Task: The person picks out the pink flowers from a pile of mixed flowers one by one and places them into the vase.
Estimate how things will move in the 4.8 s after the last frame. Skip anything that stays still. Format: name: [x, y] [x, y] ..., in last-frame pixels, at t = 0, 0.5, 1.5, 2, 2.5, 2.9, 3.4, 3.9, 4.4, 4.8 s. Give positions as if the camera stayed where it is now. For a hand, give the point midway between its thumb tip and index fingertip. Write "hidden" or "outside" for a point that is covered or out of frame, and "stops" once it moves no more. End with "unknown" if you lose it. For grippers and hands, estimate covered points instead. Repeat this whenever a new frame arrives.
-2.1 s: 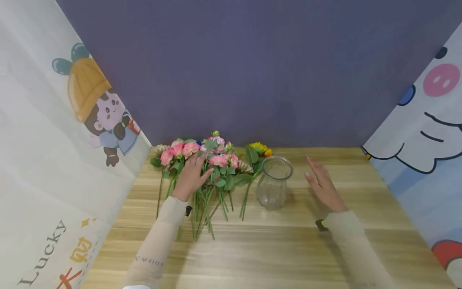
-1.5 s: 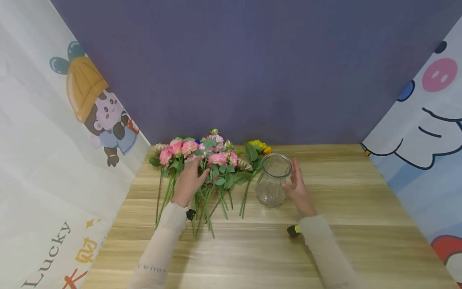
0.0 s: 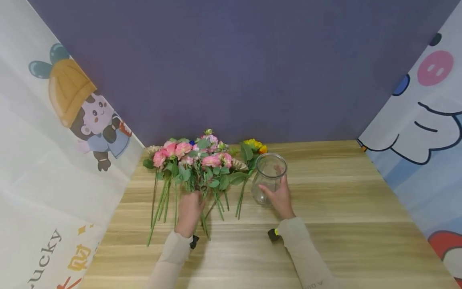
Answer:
pink rose sprig with bud: [216, 171] [216, 171] [216, 171] [215, 169] [213, 166] [213, 162] [210, 156] [216, 149] [227, 147] [240, 146]
left hand: [205, 201] [204, 204] [204, 202] [200, 202] [200, 200] [201, 197] [202, 191] [208, 183] [219, 183] [229, 184]
right hand: [271, 176] [270, 176] [271, 176] [271, 176] [270, 176] [271, 176] [270, 176] [285, 180] [291, 189] [278, 190]

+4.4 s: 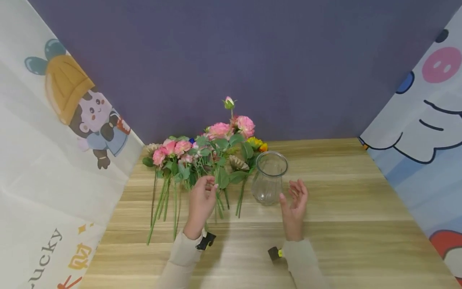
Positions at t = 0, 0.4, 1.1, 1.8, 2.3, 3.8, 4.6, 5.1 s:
pink rose sprig with bud: [227, 145] [240, 145] [265, 151] [283, 159] [285, 158] [302, 148] [315, 138] [328, 129]
left hand: [218, 182] [229, 183] [247, 189] [256, 192] [257, 191] [243, 187] [227, 184] [223, 185]
right hand: [292, 188] [279, 190] [253, 179] [259, 179] [261, 178] [276, 168] [286, 157] [298, 147]

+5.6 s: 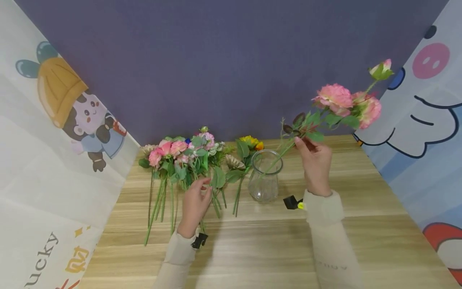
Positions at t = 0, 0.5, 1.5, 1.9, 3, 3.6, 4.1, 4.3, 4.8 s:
pink rose sprig with bud: [331, 119] [339, 115] [340, 118] [328, 123] [303, 134] [300, 138] [297, 139] stops
right hand: [299, 136] [306, 131] [310, 132] [301, 137] [284, 151] [280, 154] [280, 155] [280, 155] [283, 158]

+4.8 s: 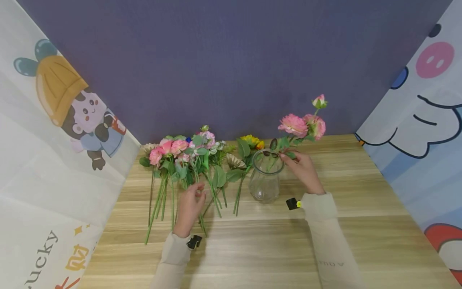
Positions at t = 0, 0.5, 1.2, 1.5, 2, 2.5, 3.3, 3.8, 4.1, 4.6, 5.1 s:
pale pink and white rose sprig: [201, 148] [201, 148] [201, 148] [201, 148] [200, 147] [201, 147] [202, 145] [204, 143] [206, 142] [210, 141] [216, 139]
left hand: [206, 189] [201, 191] [198, 199] [198, 202] [200, 204] [202, 202] [204, 202] [205, 201] [207, 200] [209, 200] [212, 199]
right hand: [284, 158] [289, 159] [297, 173] [297, 176] [294, 178] [294, 181] [295, 181] [295, 182] [294, 183] stops

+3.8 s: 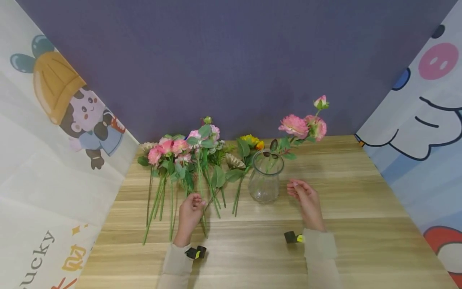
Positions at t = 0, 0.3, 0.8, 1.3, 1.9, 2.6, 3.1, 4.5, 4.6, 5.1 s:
pale pink and white rose sprig: [204, 143] [205, 142] [209, 141] [216, 139] [223, 138] [239, 138] [252, 137] [265, 136] [265, 136] [271, 130]
left hand: [204, 202] [206, 201] [208, 201] [211, 200] [215, 199] [226, 201] [240, 202] [252, 201] [252, 201] [243, 198]
right hand: [295, 183] [294, 184] [293, 183] [291, 185] [283, 188] [264, 192] [252, 184] [255, 178] [255, 178] [261, 173]

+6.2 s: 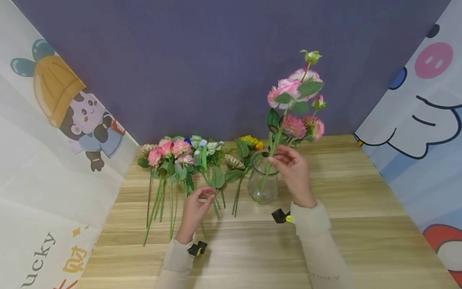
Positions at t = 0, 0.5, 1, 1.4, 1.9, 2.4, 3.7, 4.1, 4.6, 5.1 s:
pale pink and white rose sprig: [287, 108] [286, 101] [289, 92] [289, 89] [292, 82] [293, 78] [287, 89] [281, 100] [268, 111] [267, 116]
left hand: [215, 194] [208, 193] [202, 192] [201, 192] [201, 192] [200, 192] [193, 199] [193, 200] [190, 199] [186, 199]
right hand: [275, 154] [275, 145] [278, 136] [279, 132] [280, 127] [281, 123] [277, 131] [273, 139] [266, 147] [266, 149]

